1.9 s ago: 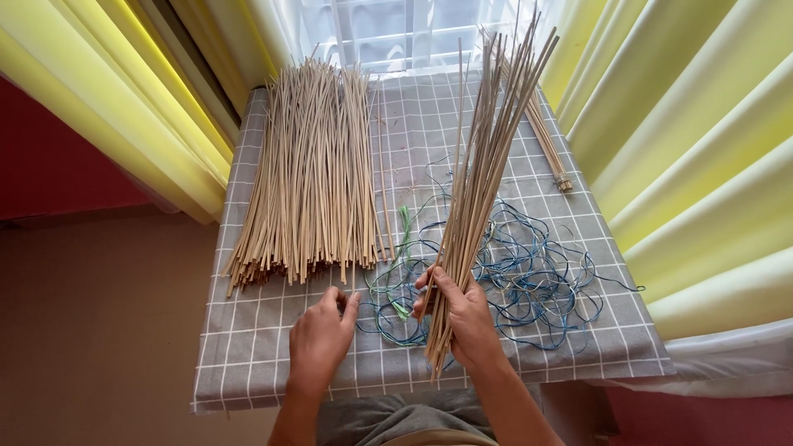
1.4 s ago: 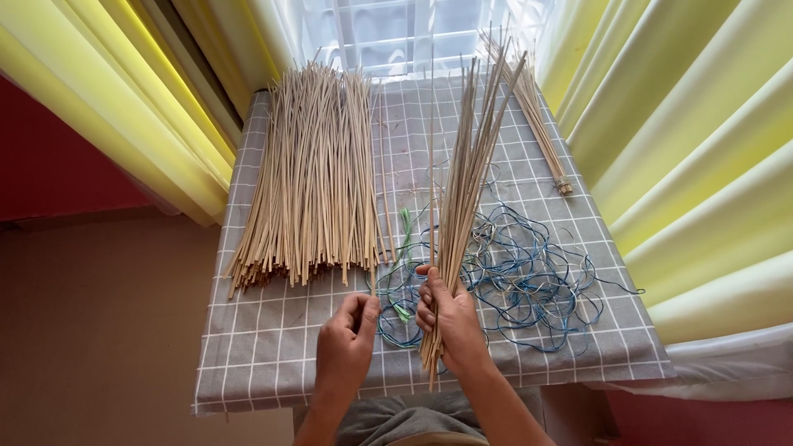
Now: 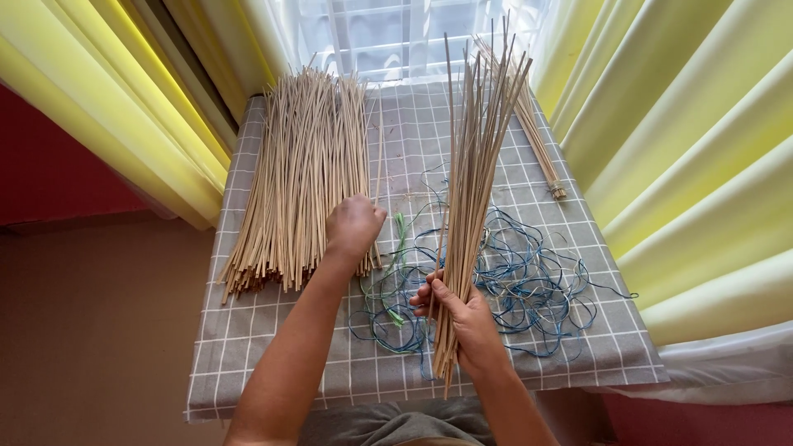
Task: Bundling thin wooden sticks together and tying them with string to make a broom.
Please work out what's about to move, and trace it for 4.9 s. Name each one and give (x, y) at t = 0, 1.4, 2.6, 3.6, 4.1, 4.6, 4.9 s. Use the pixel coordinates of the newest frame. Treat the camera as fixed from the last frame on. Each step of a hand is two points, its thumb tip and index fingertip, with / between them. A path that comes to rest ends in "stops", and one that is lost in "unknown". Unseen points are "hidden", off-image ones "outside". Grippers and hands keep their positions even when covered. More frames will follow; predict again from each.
bundle of thin wooden sticks: (466, 217) (458, 213) (465, 207) (371, 188) (280, 149) (356, 154) (335, 148)
left hand: (380, 212)/(371, 226) (355, 213)/(346, 202) (405, 219)/(410, 221) (400, 197)/(418, 200) (327, 151)/(345, 177) (412, 179)/(410, 179) (388, 167)/(395, 190)
right hand: (436, 282)/(429, 277) (433, 275)/(425, 278) (434, 261)/(424, 265) (402, 315)/(402, 316) (461, 274)/(423, 276) (441, 255)/(413, 261) (434, 254)/(395, 266)

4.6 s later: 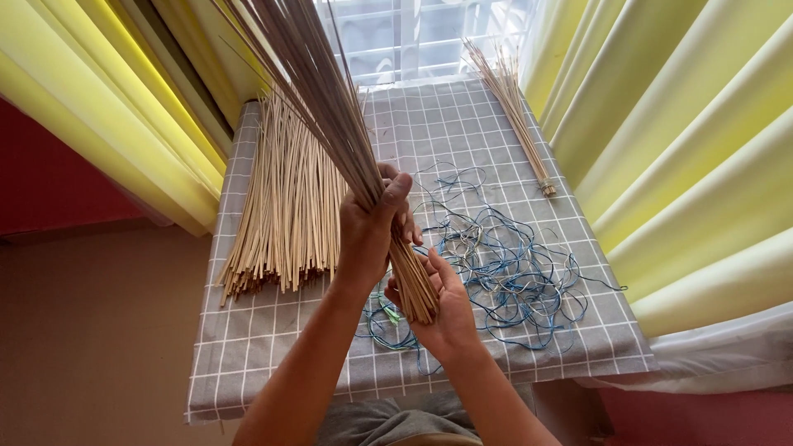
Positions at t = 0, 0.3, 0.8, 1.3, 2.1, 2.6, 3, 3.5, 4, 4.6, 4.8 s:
bundle of thin wooden sticks: (351, 155) (329, 149) (344, 153) (359, 161) (370, 168) (387, 155) (385, 152) (372, 153) (385, 153) (388, 154) (395, 154)
left hand: (404, 177)/(403, 178) (381, 166)/(388, 189) (387, 169)/(398, 202) (406, 183)/(413, 225) (404, 186)/(401, 238) (437, 191)/(427, 216) (436, 194)/(426, 211) (419, 185)/(414, 216) (430, 198)/(432, 202) (439, 207)/(437, 223) (443, 209)/(444, 222)
right hand: (435, 252)/(408, 259) (429, 251)/(390, 264) (421, 278)/(382, 291) (378, 297)/(391, 286) (403, 293)/(398, 308) (421, 247)/(398, 250) (423, 233)/(397, 237) (423, 242)/(404, 239) (428, 241)/(399, 235) (431, 240)/(402, 239) (433, 243)/(405, 242)

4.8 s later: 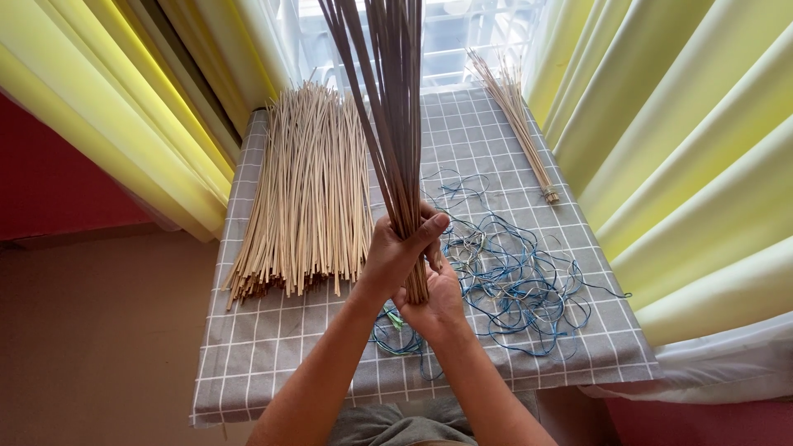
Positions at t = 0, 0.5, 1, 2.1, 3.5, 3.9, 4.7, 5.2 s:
bundle of thin wooden sticks: (399, 161) (389, 161) (322, 159) (315, 158) (249, 311) (243, 320) (237, 314) (240, 323)
left hand: (445, 214)/(446, 226) (438, 212)/(430, 242) (387, 198)/(385, 236) (395, 216)/(393, 250) (411, 334)/(408, 344) (406, 335)/(407, 341) (401, 335)/(400, 345) (401, 332)/(395, 341)
right hand: (436, 248)/(409, 247) (430, 243)/(405, 244) (382, 305)/(389, 276) (392, 302)/(397, 315) (427, 374)/(445, 380) (431, 362)/(454, 360) (424, 365)/(449, 362) (417, 364)/(436, 366)

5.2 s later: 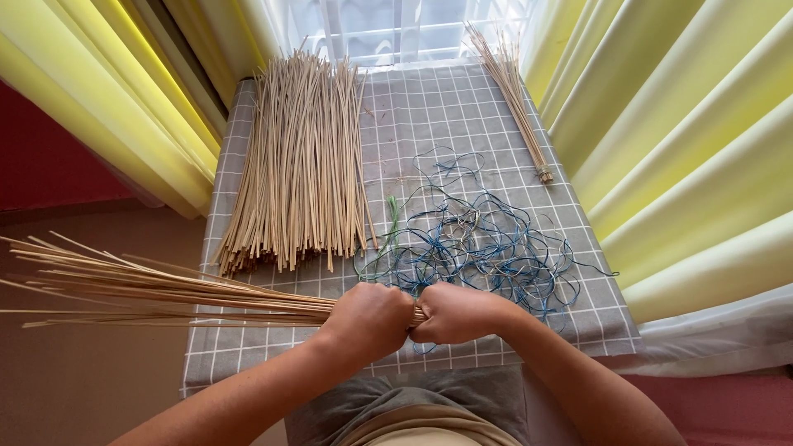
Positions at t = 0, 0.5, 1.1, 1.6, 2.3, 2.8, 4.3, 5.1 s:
bundle of thin wooden sticks: (229, 299) (235, 309) (218, 339) (208, 343) (205, 341) (223, 316) (225, 315) (230, 319)
piece of blue string: hidden hidden hidden hidden (455, 134) (453, 171) (542, 142) (444, 219)
left hand: (393, 309)/(386, 318) (397, 301)/(390, 309) (377, 337)/(373, 333) (375, 348)/(362, 347) (370, 346)/(359, 351) (376, 263)/(372, 254) (354, 260)/(360, 251) (403, 278)/(374, 287)
right hand: (409, 340)/(427, 342) (452, 248)/(411, 238) (519, 282)/(513, 278) (428, 308)/(440, 297) (482, 149)/(476, 138) (470, 168)/(464, 160) (584, 116)/(565, 116) (463, 217)/(452, 213)

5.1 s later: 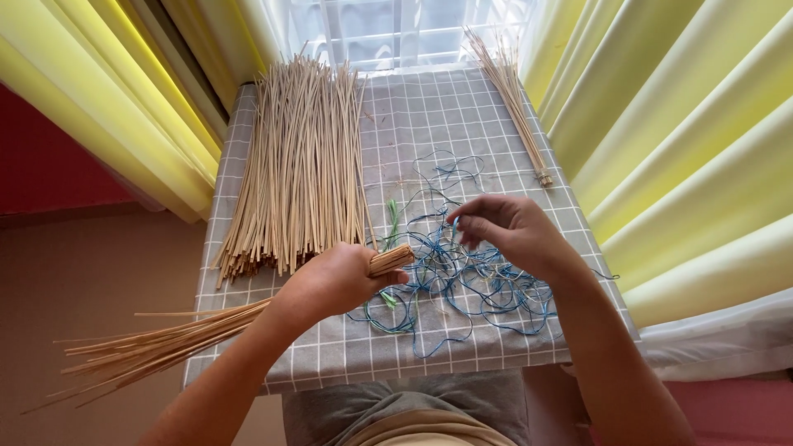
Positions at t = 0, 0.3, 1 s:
piece of blue string: (445, 223) (436, 239) (409, 280)
left hand: (405, 282)/(376, 290) (413, 289)/(372, 292) (406, 304)/(369, 299)
right hand: (464, 220)/(453, 217) (451, 234)/(445, 227) (421, 266)/(406, 266)

